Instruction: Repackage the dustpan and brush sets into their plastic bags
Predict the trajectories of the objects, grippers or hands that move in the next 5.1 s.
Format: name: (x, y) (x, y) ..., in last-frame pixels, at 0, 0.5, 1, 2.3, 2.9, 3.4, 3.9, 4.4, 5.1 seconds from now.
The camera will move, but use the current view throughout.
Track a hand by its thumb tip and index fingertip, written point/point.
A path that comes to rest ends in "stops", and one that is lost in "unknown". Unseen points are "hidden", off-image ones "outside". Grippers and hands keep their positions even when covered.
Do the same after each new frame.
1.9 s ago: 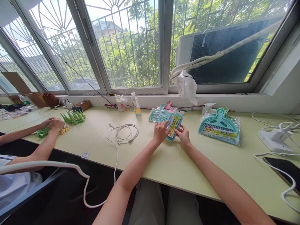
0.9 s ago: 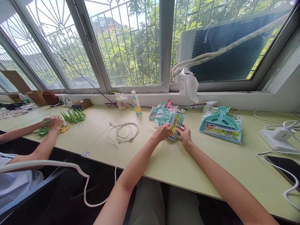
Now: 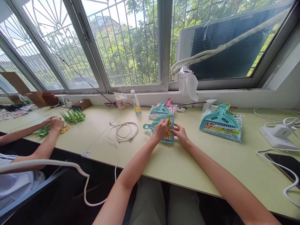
teal dustpan and brush set in clear bag: (163, 127) (163, 127) (164, 127) (167, 125) (166, 126) (165, 125) (173, 118) stops
left hand: (166, 126)/(168, 119) (167, 125)/(167, 120) (167, 125)/(166, 120) (168, 125)/(167, 119) (164, 124)/(165, 118) (169, 124)/(169, 118) (157, 117)/(149, 117) (176, 126)/(176, 124) (173, 125)/(170, 123)
right hand: (169, 129)/(170, 124) (169, 129)/(171, 123) (169, 129)/(171, 124) (171, 128)/(174, 123) (170, 128)/(173, 123) (170, 128)/(172, 123) (178, 123)/(182, 121) (179, 122)/(184, 120) (178, 125)/(183, 122)

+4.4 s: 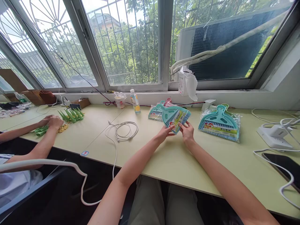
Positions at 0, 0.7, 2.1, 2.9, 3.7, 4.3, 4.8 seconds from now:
teal dustpan and brush set in clear bag: (175, 117) (174, 117) (175, 117) (174, 118) (172, 119) (165, 116) (166, 119)
left hand: (175, 125)/(175, 124) (172, 125)/(169, 122) (172, 125)/(168, 122) (171, 124)/(167, 121) (171, 126)/(166, 120) (157, 122)/(158, 119) (158, 124)/(160, 123)
right hand: (178, 122)/(183, 120) (177, 124)/(182, 122) (177, 126)/(182, 123) (175, 125)/(181, 124) (176, 124)/(179, 122) (178, 123)/(180, 114) (180, 121)/(177, 118)

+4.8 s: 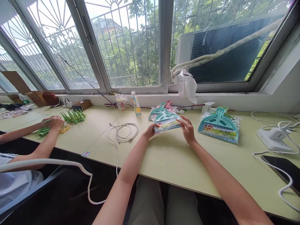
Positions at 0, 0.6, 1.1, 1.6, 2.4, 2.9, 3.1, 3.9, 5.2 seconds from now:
left hand: (159, 126)/(161, 125) (163, 131)/(165, 127) (164, 126)/(161, 118) (165, 125)/(158, 116) (167, 127)/(162, 120) (166, 126)/(162, 119) (165, 126)/(163, 119) (162, 127)/(162, 121) (162, 126)/(159, 121)
right hand: (180, 123)/(177, 120) (182, 125)/(182, 119) (182, 126)/(181, 124) (181, 126)/(181, 125) (177, 126)/(179, 123) (174, 127)/(177, 125) (175, 127)/(177, 126) (180, 125)/(180, 126) (175, 128)/(178, 126)

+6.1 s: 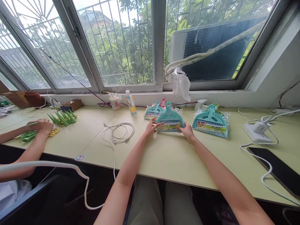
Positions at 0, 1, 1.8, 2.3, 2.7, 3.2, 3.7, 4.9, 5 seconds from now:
teal dustpan and brush set in clear bag: (170, 119) (212, 120) (209, 122) (209, 122) (207, 121) (211, 121) stops
left hand: (160, 123)/(156, 119) (160, 126)/(161, 127) stops
right hand: (175, 126)/(178, 123) (221, 129)/(229, 130) (205, 132)/(200, 129) (201, 131)/(197, 124) (200, 130)/(196, 123) (208, 128)/(206, 128) (221, 129)/(221, 130) (206, 130)/(198, 125) (206, 130)/(198, 125)

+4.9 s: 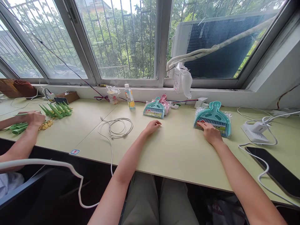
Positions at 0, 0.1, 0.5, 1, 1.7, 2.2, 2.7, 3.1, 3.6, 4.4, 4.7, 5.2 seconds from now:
teal dustpan and brush set in clear bag: (213, 121) (213, 121) (213, 121) (213, 121) (213, 120) (212, 121) (212, 124) (213, 131) stops
teal dustpan and brush set: (155, 109) (155, 109) (155, 109) (155, 109) (155, 109) (155, 109) (155, 109) (155, 109) (155, 109) (153, 118) (153, 119) (150, 116)
clear plastic bag: (155, 109) (155, 109) (155, 109) (155, 109) (155, 109) (155, 109) (155, 109) (155, 109) (155, 109) (153, 118) (152, 119) (149, 117)
colorful paper label card: (154, 114) (154, 114) (154, 114) (154, 114) (154, 114) (154, 114) (154, 114) (154, 114) (154, 114) (154, 125) (152, 126) (152, 121)
left hand: (160, 124)/(161, 125) (160, 125)/(161, 125) (160, 125)/(161, 125) (160, 125)/(161, 125) (161, 124)/(161, 126) (161, 124)/(161, 126) (161, 124)/(161, 125) (156, 121)/(158, 123) (150, 118)/(152, 120) unknown
right hand: (205, 129)/(197, 123) (205, 129)/(197, 123) (202, 129)/(196, 122) (203, 127)/(199, 124) (223, 128)/(224, 130) (210, 126)/(211, 127) (204, 126)/(202, 123) (184, 127)/(181, 125) (160, 117)/(165, 114) (166, 122)/(168, 119) (161, 125)/(156, 121) (154, 127)/(152, 129)

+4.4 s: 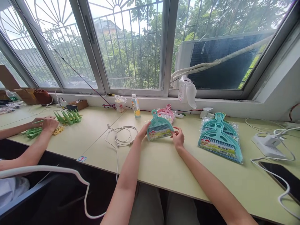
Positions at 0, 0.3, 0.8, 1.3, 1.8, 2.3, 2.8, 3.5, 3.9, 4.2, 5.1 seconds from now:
teal dustpan and brush set: (159, 127) (159, 128) (156, 124) (159, 123) (161, 128) (160, 132) (163, 127) (165, 127) (162, 129) (162, 129) (167, 129)
clear plastic bag: (159, 127) (158, 128) (155, 126) (158, 124) (157, 127) (143, 124) (131, 126) stops
colorful paper label card: (160, 134) (158, 135) (158, 129) (161, 129) (163, 132) (164, 134) (166, 131) (170, 129) (180, 136) (180, 133) (189, 138)
right hand: (172, 131)/(174, 128) (167, 134)/(162, 130) (160, 136)/(158, 138) (166, 130)/(167, 130) (167, 130)/(169, 129) (167, 130)/(169, 129) (170, 129)/(172, 128) (174, 128)/(175, 129) (183, 131)/(180, 128) (183, 132)/(182, 126) (171, 130)/(170, 126)

